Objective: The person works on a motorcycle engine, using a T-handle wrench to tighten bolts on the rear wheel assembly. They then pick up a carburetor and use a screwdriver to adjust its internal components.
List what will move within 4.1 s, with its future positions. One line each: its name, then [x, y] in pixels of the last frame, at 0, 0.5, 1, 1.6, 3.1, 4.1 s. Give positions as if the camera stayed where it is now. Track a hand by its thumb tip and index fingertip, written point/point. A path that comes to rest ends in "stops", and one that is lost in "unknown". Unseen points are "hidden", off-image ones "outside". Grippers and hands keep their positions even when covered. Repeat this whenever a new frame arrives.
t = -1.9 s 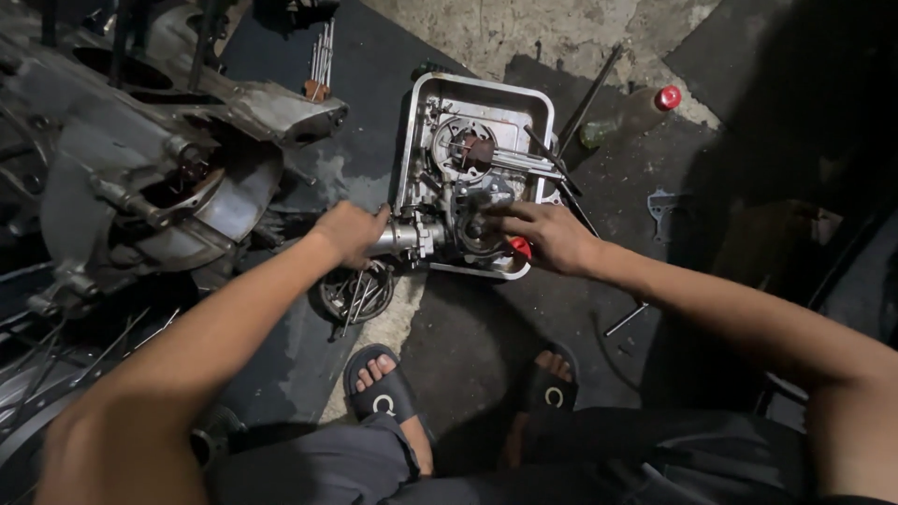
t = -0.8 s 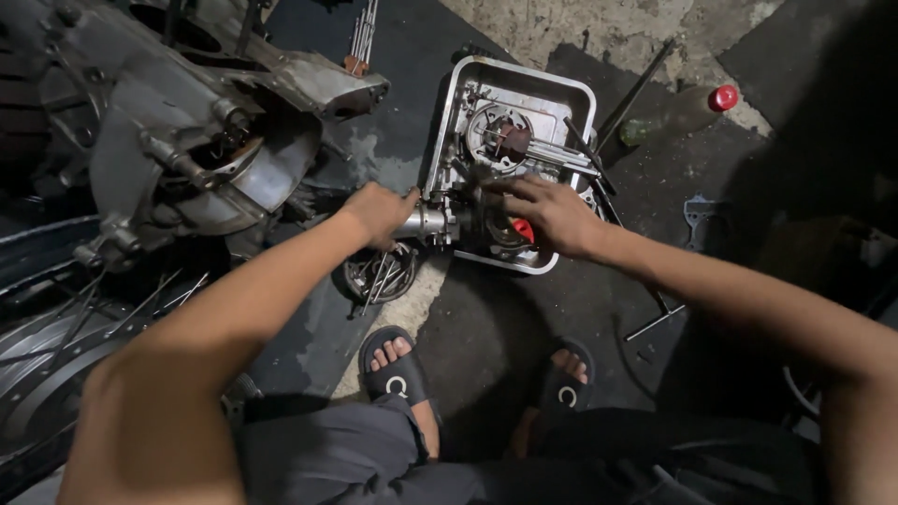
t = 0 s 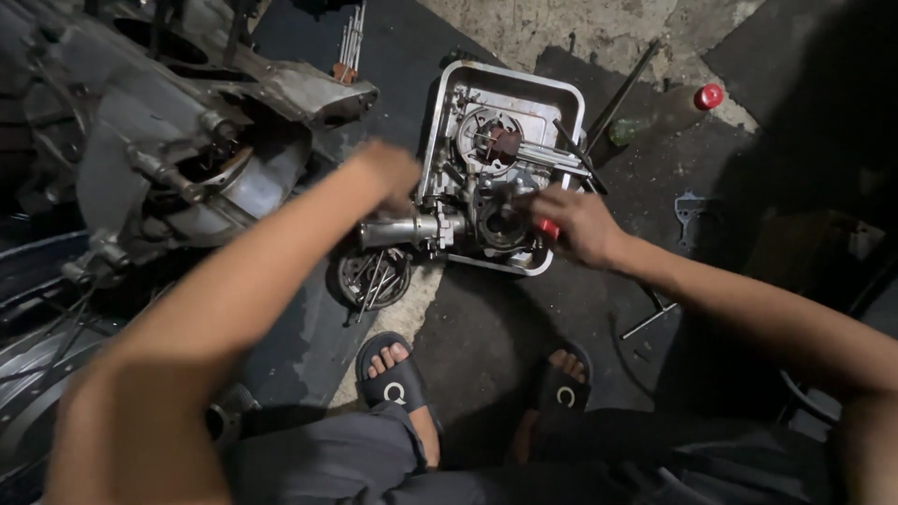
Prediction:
red-handled cleaning brush: [528, 217] [531, 249] [548, 175] [531, 205] [534, 219] [533, 198]
left hand: [408, 215]/[400, 186] [488, 165]/[484, 159] [477, 159]/[478, 161] stops
right hand: [536, 234]/[530, 223] [554, 267]/[533, 239] [533, 195]/[533, 196] [544, 221]/[533, 203] [541, 236]/[537, 231] [528, 214]/[531, 206]

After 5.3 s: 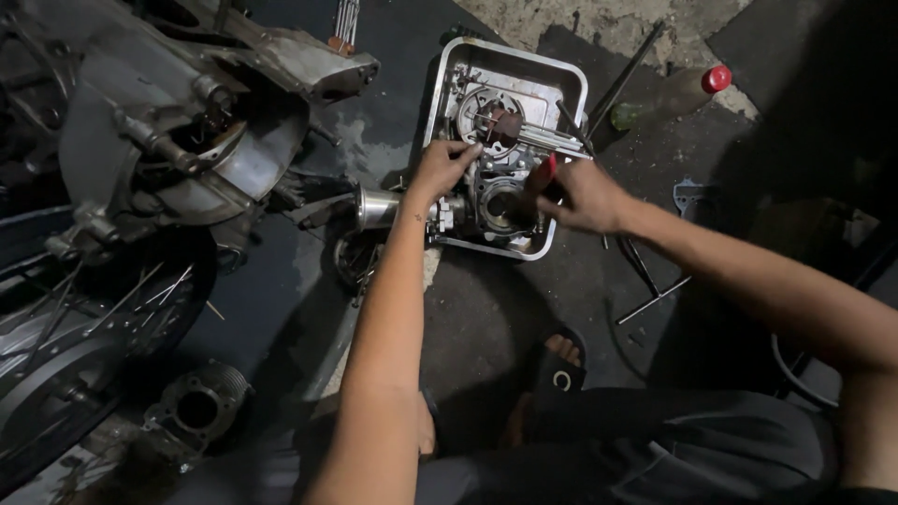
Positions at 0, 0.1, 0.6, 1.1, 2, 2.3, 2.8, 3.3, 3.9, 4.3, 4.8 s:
red-handled cleaning brush: [537, 182] [555, 158] [531, 215] [539, 178] [510, 230] [545, 164] [508, 200] [491, 247] [483, 255] [485, 274] [530, 207]
right hand: [536, 200]/[542, 190] [543, 188]/[555, 177] [534, 226]/[528, 214] [529, 204]/[532, 196] [524, 244]/[513, 226] [530, 191]/[541, 182] [517, 216]/[502, 203] [502, 254]/[501, 248] [489, 259]/[478, 251] [491, 266]/[488, 273] [523, 228]/[530, 219]

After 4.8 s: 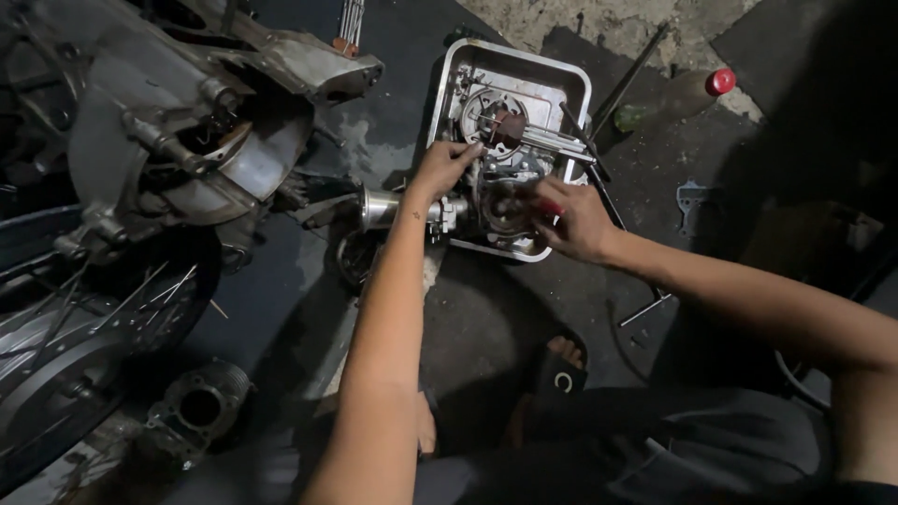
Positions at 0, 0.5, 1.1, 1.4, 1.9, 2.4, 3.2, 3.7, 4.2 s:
red-handled cleaning brush: [535, 205] [545, 216] [606, 151] [612, 185] [599, 243] [586, 248] [433, 173] [422, 234] [431, 193]
left hand: [483, 147]/[480, 152] [484, 146]/[482, 152] [485, 145]/[484, 150] [487, 146]/[485, 152] [486, 148]/[484, 153] [489, 119]/[463, 123] [351, 226]/[355, 216] [359, 223]/[367, 217] [352, 206]/[343, 191]
right hand: [527, 225]/[535, 217] [538, 231]/[546, 228] [597, 154]/[602, 159] [595, 179]/[597, 200] [580, 236]/[588, 248] [578, 253]/[586, 263] [428, 186]/[431, 186] [430, 241]/[433, 237] [424, 200]/[419, 199]

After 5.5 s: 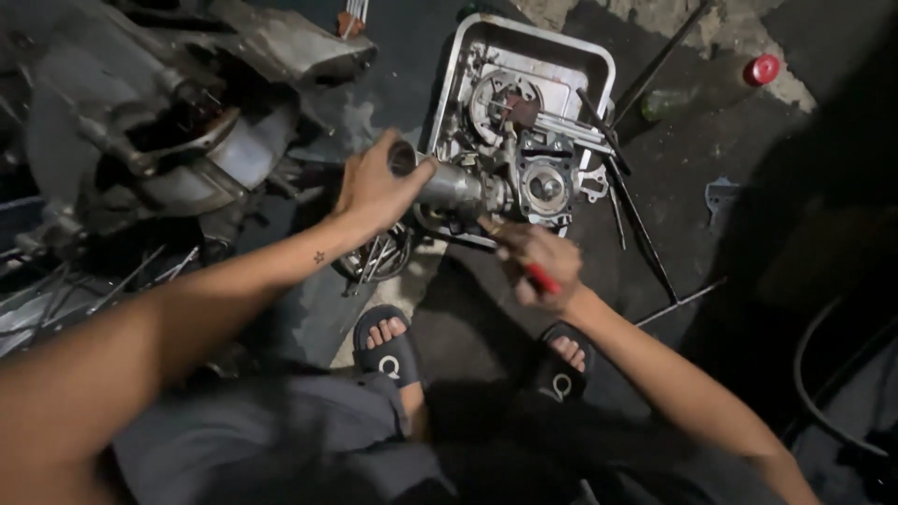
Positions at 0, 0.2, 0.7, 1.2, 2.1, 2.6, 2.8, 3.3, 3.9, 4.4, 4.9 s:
red-handled cleaning brush: [516, 255] [482, 282] [490, 273] [505, 266] [503, 273] [496, 205] [500, 207] [562, 212] [504, 273] [593, 34] [485, 94]
cylinder head with attached carburetor and silver intake: [494, 189] [502, 184] [501, 176] [501, 179] [486, 188] [471, 192] [472, 190] [467, 197] [469, 195] [470, 193] [471, 169]
left hand: [437, 164]/[412, 162] [442, 149]/[416, 151] [444, 127]/[415, 134] [442, 135]/[415, 140] [421, 161]/[391, 130] [410, 179]/[384, 151] [412, 182]/[386, 155] [411, 183]/[377, 156] [396, 183]/[366, 169] [383, 197]/[357, 150] [373, 193]/[374, 157]
right hand: [503, 261]/[497, 247] [485, 274]/[485, 270] [491, 278]/[479, 251] [500, 261]/[502, 255] [499, 278]/[506, 266] [496, 211]/[484, 198] [498, 220]/[495, 206] [552, 231]/[543, 208] [504, 282]/[516, 273] [597, 58]/[609, 37] [497, 98]/[506, 91]

